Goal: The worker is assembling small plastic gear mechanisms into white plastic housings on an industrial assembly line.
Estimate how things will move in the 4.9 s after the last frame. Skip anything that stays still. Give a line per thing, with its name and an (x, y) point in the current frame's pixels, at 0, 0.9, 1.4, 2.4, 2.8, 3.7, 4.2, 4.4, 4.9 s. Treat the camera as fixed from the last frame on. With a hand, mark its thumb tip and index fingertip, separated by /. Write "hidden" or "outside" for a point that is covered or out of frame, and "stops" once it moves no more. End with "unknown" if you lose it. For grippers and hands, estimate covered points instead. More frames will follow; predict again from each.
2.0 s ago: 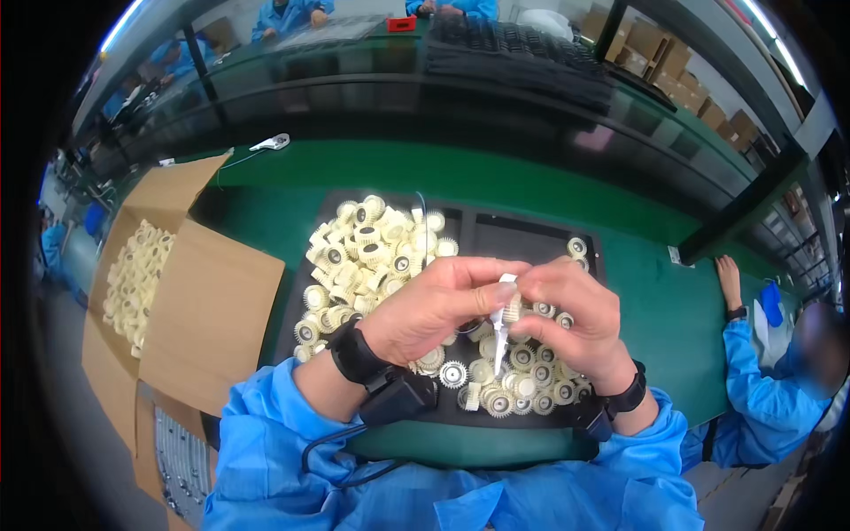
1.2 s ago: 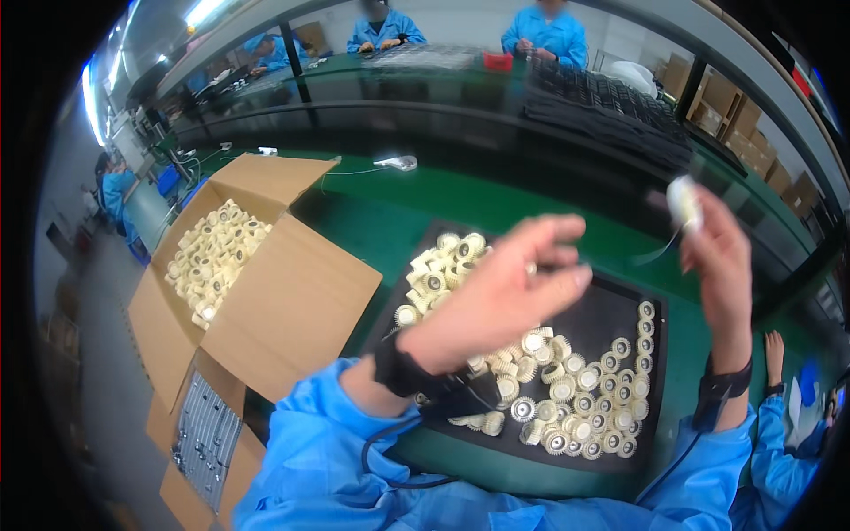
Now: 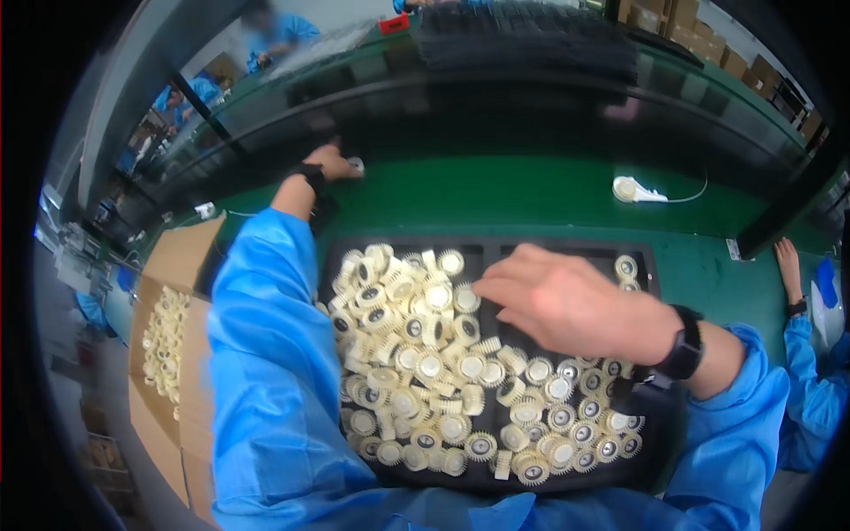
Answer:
white plastic housing with wire: (355, 166) (267, 67) (494, 390) (527, 408) (515, 402) (426, 127) (453, 166) (453, 166) (484, 177)
cream plastic gear: hidden (546, 281) (587, 397) (544, 392) (534, 379) (468, 197) (453, 159) (453, 159) (487, 167)
left hand: (356, 176)/(335, 139) (305, 16)/(319, 11) (446, 350)/(526, 308) (514, 396)/(540, 360) (545, 421)/(567, 379) (418, 121)/(427, 121) (422, 209)/(401, 197) (416, 224)/(407, 217) (423, 147)/(435, 139)
right hand: (515, 314)/(499, 296) (558, 306)/(563, 273) (589, 439)/(598, 375) (553, 416)/(556, 393) (548, 397)/(550, 351) (606, 339)/(591, 323) (602, 322)/(598, 303) (597, 324)/(593, 306) (602, 317)/(599, 299)

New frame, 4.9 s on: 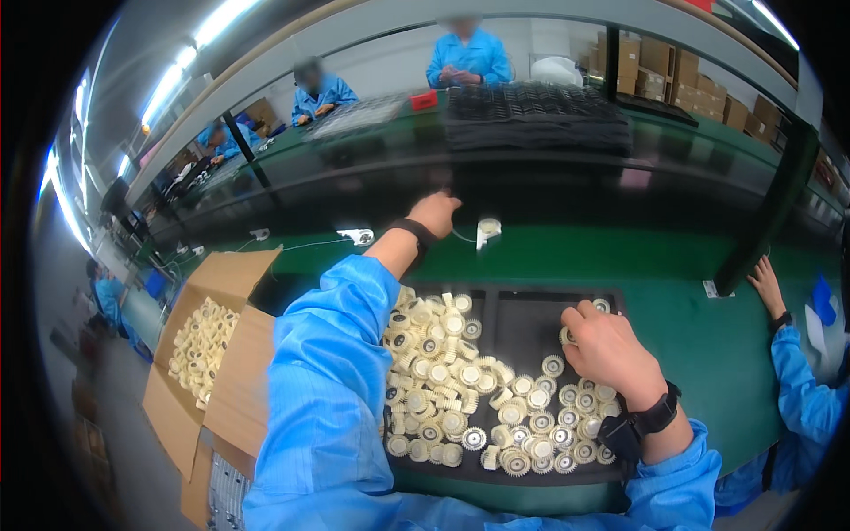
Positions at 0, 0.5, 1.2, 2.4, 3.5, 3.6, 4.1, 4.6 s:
white plastic housing with wire: (486, 234) (542, 359) stops
cream plastic gear: (489, 227) (552, 362) stops
white plastic housing with wire: (357, 236) (357, 236) (344, 239) outside (416, 511) (425, 517) (459, 523) (481, 503)
cream plastic gear: (567, 336) (573, 336) (586, 314) (567, 322) (596, 334) (585, 350) (575, 360) (606, 379)
left hand: (445, 214)/(455, 207) (374, 233)/(367, 212) (413, 240)/(395, 230) (488, 392)/(540, 377) (484, 410)/(515, 371) (483, 411)/(521, 375) (499, 426)/(532, 400) (529, 451)/(544, 429)
right hand: (579, 340)/(576, 326) (569, 336)/(567, 314) (575, 327)/(577, 309) (554, 427)/(554, 382) (543, 433)/(544, 384) (540, 439)/(540, 390) (528, 450)/(537, 412) (532, 478)/(549, 442)

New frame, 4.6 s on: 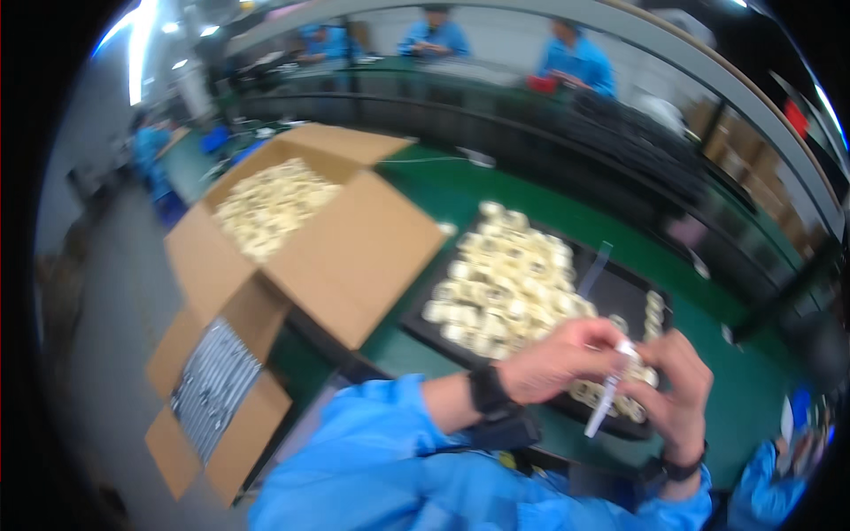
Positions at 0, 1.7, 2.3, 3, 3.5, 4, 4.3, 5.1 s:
white plastic housing with wire: (615, 376) hidden (560, 141) stops
cream plastic gear: (634, 365) hidden (555, 139) stops
left hand: (624, 360)/(631, 351) (567, 129)/(565, 127) (441, 165)/(434, 180) (309, 283)/(304, 249) (272, 92)/(268, 99) (277, 129)/(276, 134) (287, 130)/(282, 134) (286, 148)/(272, 146)
right hand: (615, 389)/(640, 356) (677, 373)/(667, 369) (716, 358)/(705, 357) (487, 192)/(476, 187) (400, 162)/(401, 135) (384, 184)/(392, 168) (394, 189)/(396, 185) (401, 204)/(403, 211)

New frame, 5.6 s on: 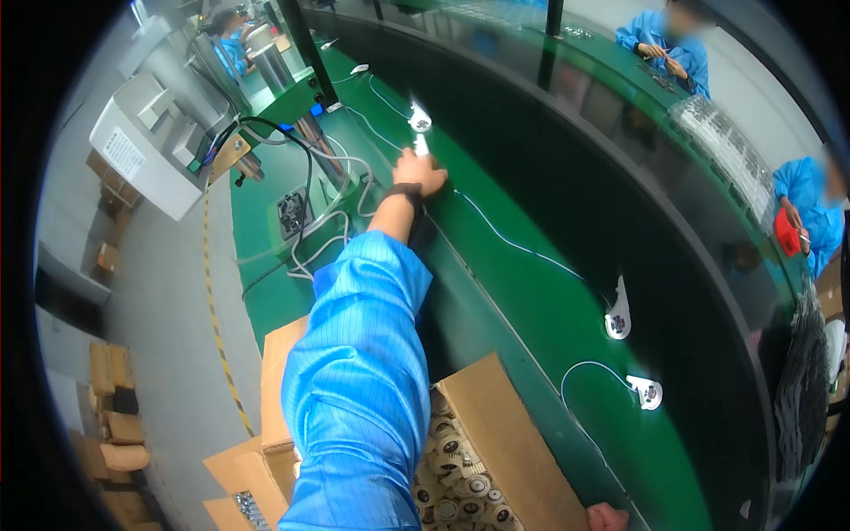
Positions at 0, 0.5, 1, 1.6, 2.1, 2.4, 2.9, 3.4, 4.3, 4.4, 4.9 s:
white plastic housing with wire: (645, 392) (645, 392) (645, 392) (645, 392) (645, 392) (661, 419) (649, 442) hidden hidden hidden hidden
white plastic housing with wire: (421, 146) (519, 189) (572, 296) stops
left hand: (446, 174)/(434, 164) (535, 234)/(533, 217) (545, 220)/(537, 197) (593, 219)/(578, 209) (670, 463)/(680, 436) (653, 425)/(671, 410) (666, 449)/(668, 423) unknown
right hand: (594, 512)/(588, 512) (591, 511)/(586, 511) (591, 511)/(585, 510) (581, 497)/(580, 498) outside unknown

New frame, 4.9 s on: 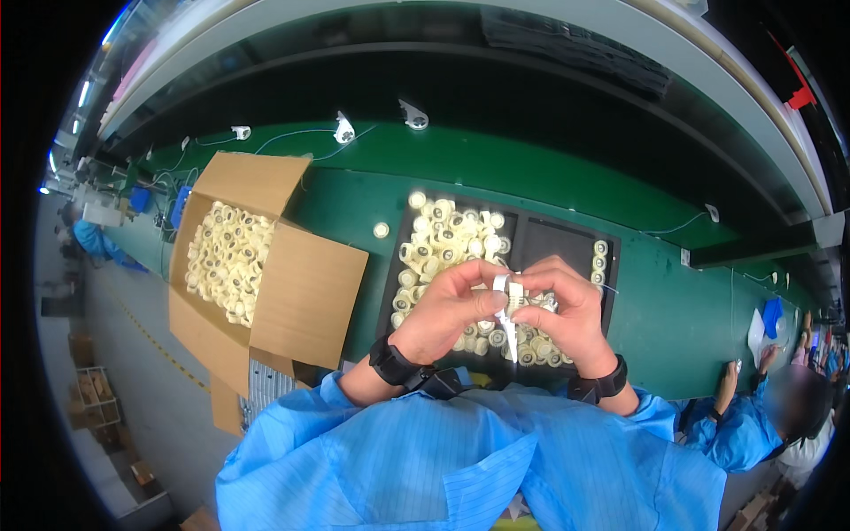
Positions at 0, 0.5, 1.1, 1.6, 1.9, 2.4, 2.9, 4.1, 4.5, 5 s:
white plastic housing with wire: (503, 308) (514, 217) (509, 153) (617, 156) stops
cream plastic gear: (515, 297) (520, 210) (503, 147) (601, 149) stops
white plastic housing with wire: (414, 115) (414, 115) (455, 122) (475, 132) (444, 118) (429, 174) (440, 151) (434, 170) (506, 147) (521, 106)
cream plastic gear: hidden hidden hidden hidden hidden (450, 157) (459, 151) (453, 181) (495, 131) (519, 105)
white plastic housing with wire: (344, 129) (344, 129) (344, 129) (344, 129) (344, 129) (344, 129) (344, 129) (344, 129) (344, 129) (364, 111)
left hand: (500, 294)/(511, 277) (512, 217)/(520, 196) (453, 133)/(457, 126) (472, 146)/(474, 128) (462, 121)/(463, 118) (447, 191)/(476, 189) (465, 199)/(483, 193) (480, 227)/(488, 223) (523, 191)/(527, 190) (528, 173)/(534, 168)
right hand: (512, 315)/(518, 281) (505, 255)/(524, 182) (517, 172)/(501, 143) (497, 231)/(474, 221) (484, 233)/(474, 227) (489, 214)/(481, 196) (501, 221)/(496, 193) (488, 252)/(489, 219) (521, 207)/(532, 177) (554, 138)/(554, 124)

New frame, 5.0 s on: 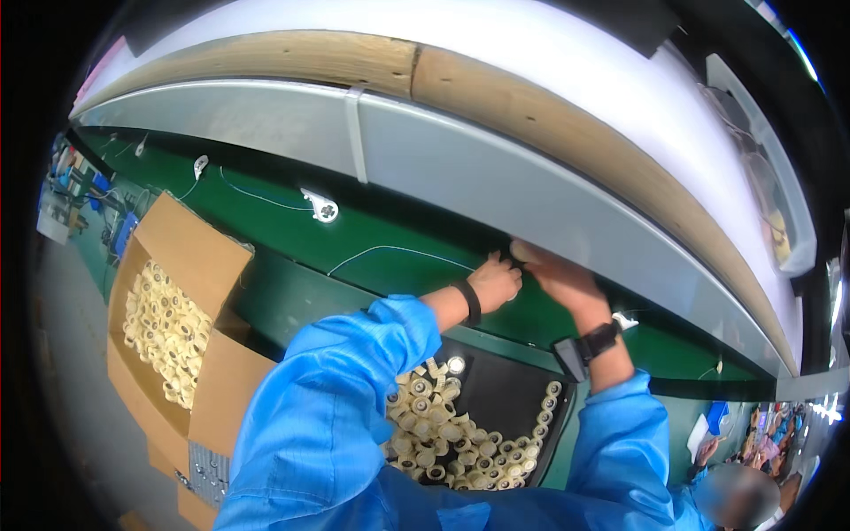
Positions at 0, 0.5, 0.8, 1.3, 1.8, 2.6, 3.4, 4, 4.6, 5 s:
white plastic housing with wire: (521, 250) (542, 332) stops
cream plastic gear: (519, 250) (533, 329) stops
white plastic housing with wire: (351, 249) (354, 253) (287, 339) (334, 519) outside outside (350, 230) (366, 297) stops
cream plastic gear: hidden hidden hidden (458, 377) (430, 429) hidden hidden (354, 305) stops
white plastic housing with wire: (320, 206) (320, 206) (320, 206) (320, 206) (320, 206) (320, 206) (405, 273) (287, 295) (333, 437) (349, 469)
cream plastic gear: hidden hidden hidden hidden hidden hidden hidden (418, 338) (425, 363) (389, 427)
left hand: (502, 296)/(508, 289) (373, 243)/(374, 226) (284, 269)/(314, 242) (342, 383)/(383, 360) (398, 409)/(424, 396) (433, 402)/(445, 367) (405, 286)/(411, 262) (246, 271)/(287, 245) (325, 404)/(354, 372) (352, 433)/(373, 393)
right hand: (539, 264)/(542, 246) (473, 282)/(467, 267) (427, 368)/(417, 348) (466, 383)/(456, 349) (433, 435)/(436, 398) (424, 433)/(455, 345) (406, 234)/(378, 218) (441, 352)/(415, 343) (426, 382)/(412, 353) (394, 443)/(380, 407)

